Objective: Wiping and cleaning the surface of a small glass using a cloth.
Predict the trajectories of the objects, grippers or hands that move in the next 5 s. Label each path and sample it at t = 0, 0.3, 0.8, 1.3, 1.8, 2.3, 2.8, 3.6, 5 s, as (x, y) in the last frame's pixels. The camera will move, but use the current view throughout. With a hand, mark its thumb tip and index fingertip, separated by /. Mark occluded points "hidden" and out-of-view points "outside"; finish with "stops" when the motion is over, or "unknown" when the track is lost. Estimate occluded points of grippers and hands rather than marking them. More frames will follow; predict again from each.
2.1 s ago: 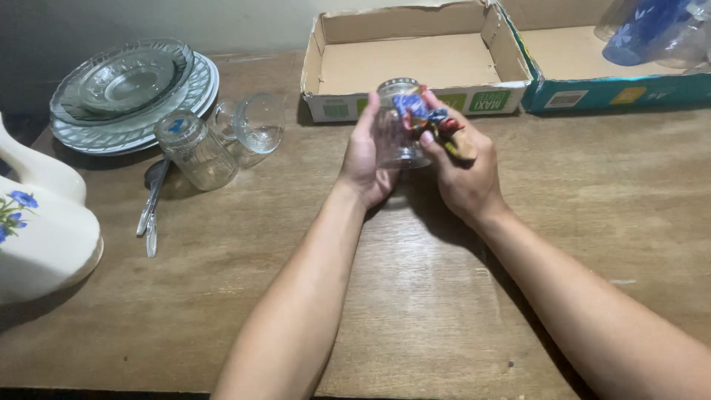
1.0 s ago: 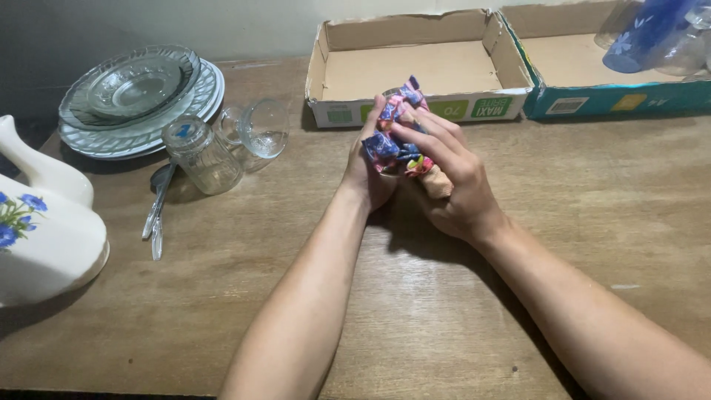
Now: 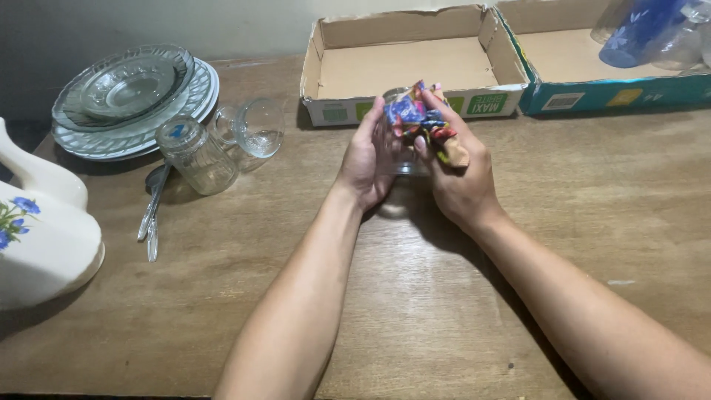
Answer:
clear ribbed drinking glass: (404, 133) (411, 138) (400, 117) (418, 121) (418, 125) (413, 125) (410, 126) (393, 132) (387, 135)
colorful patterned cloth: (425, 122) (436, 121) (444, 141) (463, 132) (467, 132) (462, 131) (458, 133) (441, 139) (436, 141)
left hand: (380, 93)/(413, 102) (397, 105)/(418, 110) (374, 88)/(395, 101) (385, 101)/(396, 106) (398, 105)/(394, 103) (397, 105)/(389, 102) (396, 110)/(386, 103) (372, 100)/(382, 108) (353, 106)/(383, 109)
right hand: (412, 138)/(420, 90) (424, 133)/(425, 95) (411, 149)/(424, 112) (429, 134)/(433, 124) (426, 133)/(430, 118) (429, 131)/(435, 112) (427, 140)/(438, 107) (419, 156)/(418, 127) (401, 153)/(410, 153)

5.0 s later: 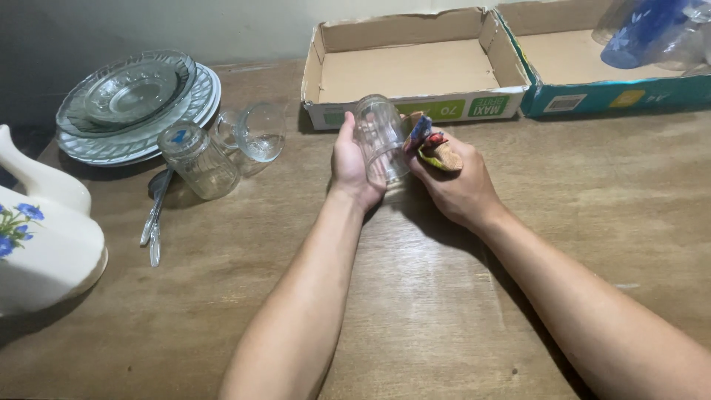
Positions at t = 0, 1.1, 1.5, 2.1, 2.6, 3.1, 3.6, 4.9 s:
clear ribbed drinking glass: (383, 140) (409, 149) (384, 133) (387, 131) (402, 134) (383, 129) (389, 127) (384, 135)
colorful patterned cloth: (432, 146) (447, 127) (416, 149) (421, 143) (435, 127) (415, 139) (413, 145) (420, 144)
left hand: (350, 111)/(379, 114) (400, 116)/(410, 126) (361, 110)/(382, 113) (373, 108)/(395, 110) (396, 111)/(410, 108) (372, 96)/(399, 103) (380, 102)/(399, 107) (384, 100)/(391, 115)
right hand: (396, 159)/(406, 158) (424, 135)/(420, 141) (391, 164)/(394, 122) (399, 160)/(408, 114) (411, 139)/(408, 124) (399, 156)/(408, 116) (392, 162)/(399, 122) (401, 155)/(406, 121)

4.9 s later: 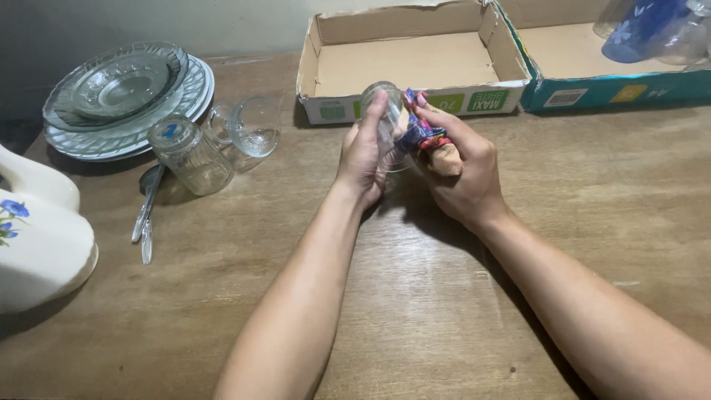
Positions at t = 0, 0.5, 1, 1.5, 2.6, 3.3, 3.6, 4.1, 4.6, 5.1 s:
clear ribbed drinking glass: (387, 126) (417, 136) (390, 127) (391, 124) (414, 135) (404, 136) (417, 137) (398, 123) (383, 119) (371, 116)
colorful patterned cloth: (424, 134) (453, 114) (416, 137) (429, 131) (446, 117) (430, 127) (453, 114) (448, 118) (433, 133) (414, 147)
left hand: (387, 88)/(394, 105) (424, 108)/(422, 109) (371, 98)/(403, 97) (380, 98)/(399, 106) (406, 105)/(422, 110) (395, 93)/(425, 104) (402, 99)/(413, 112) (366, 84)/(402, 91) (358, 79)/(384, 94) (334, 73)/(365, 89)
right hand: (404, 146)/(411, 109) (426, 126)/(425, 107) (400, 157)/(402, 105) (410, 143)/(413, 99) (422, 127)/(418, 120) (415, 138)/(423, 93) (428, 115)/(437, 87) (427, 123)/(428, 114) (412, 146)/(418, 127) (403, 148)/(406, 126)

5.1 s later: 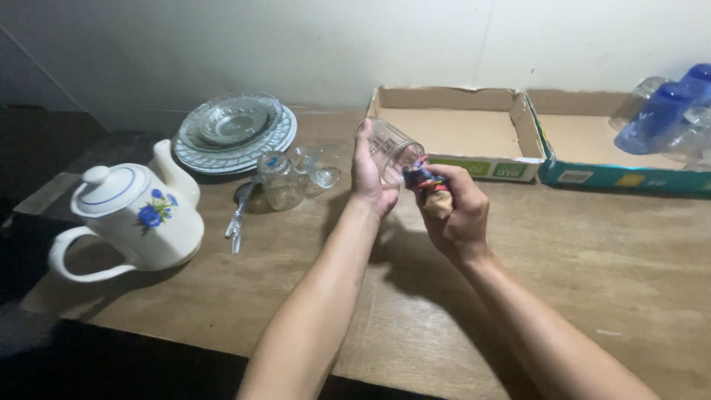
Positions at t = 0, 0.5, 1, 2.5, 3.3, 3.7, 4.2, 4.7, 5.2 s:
clear ribbed drinking glass: (391, 151) (346, 134) (329, 157) (393, 176) (383, 165) (399, 180) (378, 171) (389, 171) (377, 170)
colorful patterned cloth: (429, 186) (357, 172) (352, 170) (413, 163) (391, 192) (424, 158) (392, 200) (420, 165) (390, 206)
left hand: (363, 115)/(387, 127) (326, 115)/(360, 124) (305, 136)/(338, 144) (375, 140)/(399, 147) (375, 124)/(397, 136) (383, 139)/(398, 151) (359, 140)/(402, 150) (365, 141)/(391, 151) (367, 135)/(403, 149)
right hand: (419, 185)/(423, 168) (352, 165)/(356, 141) (367, 172)/(357, 159) (405, 184)/(393, 156) (371, 221)/(375, 173) (406, 174)/(409, 139) (374, 224)/(374, 187) (412, 183)/(407, 149) (372, 232)/(372, 193)

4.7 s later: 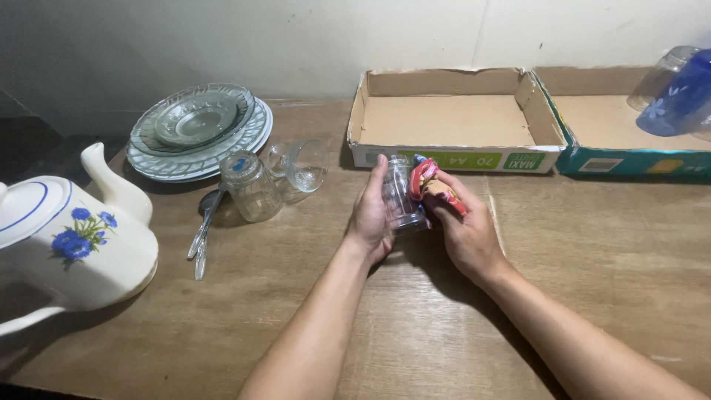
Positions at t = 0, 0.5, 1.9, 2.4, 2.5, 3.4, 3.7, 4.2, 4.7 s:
clear ribbed drinking glass: (402, 193) (390, 192) (396, 194) (397, 191) (400, 196) (422, 203) (417, 199) (398, 197) (436, 208)
colorful patterned cloth: (433, 188) (402, 228) (414, 224) (430, 204) (436, 199) (465, 187) (459, 189) (446, 208) (485, 188)
left hand: (379, 163)/(404, 174) (380, 158)/(416, 171) (382, 165)/(402, 176) (412, 170)/(402, 163) (423, 175)/(403, 164) (440, 207)/(418, 165) (452, 204)/(410, 171) (370, 157)/(391, 173) (463, 236)/(435, 184)
right hand: (425, 205)/(421, 172) (384, 254)/(384, 215) (393, 245)/(394, 204) (413, 217)/(417, 175) (418, 212)/(419, 177) (445, 188)/(447, 173) (434, 190)/(435, 180) (414, 210)/(421, 191) (454, 184)/(461, 193)

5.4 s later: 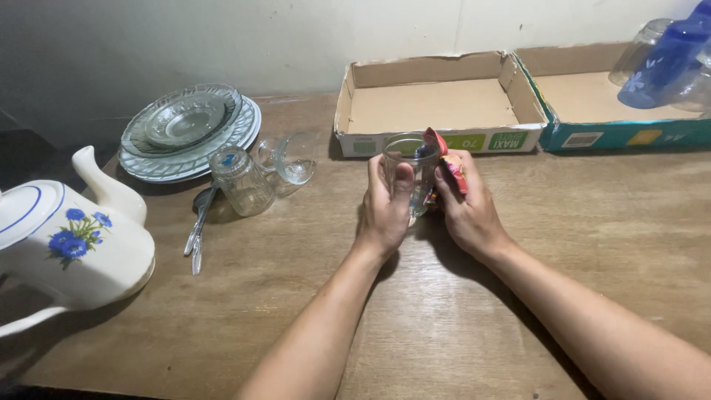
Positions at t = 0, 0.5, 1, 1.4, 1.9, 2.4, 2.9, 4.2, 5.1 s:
left hand: (411, 160)/(409, 156) (414, 162)/(400, 147) (427, 177)/(404, 157) (427, 179)/(401, 158) (427, 178)/(402, 157) (432, 180)/(401, 159) (432, 185)/(399, 143) (418, 194)/(383, 142) (413, 195)/(390, 142)
right hand: (425, 171)/(424, 154) (446, 179)/(427, 156) (446, 173)/(435, 140) (450, 173)/(435, 145) stops

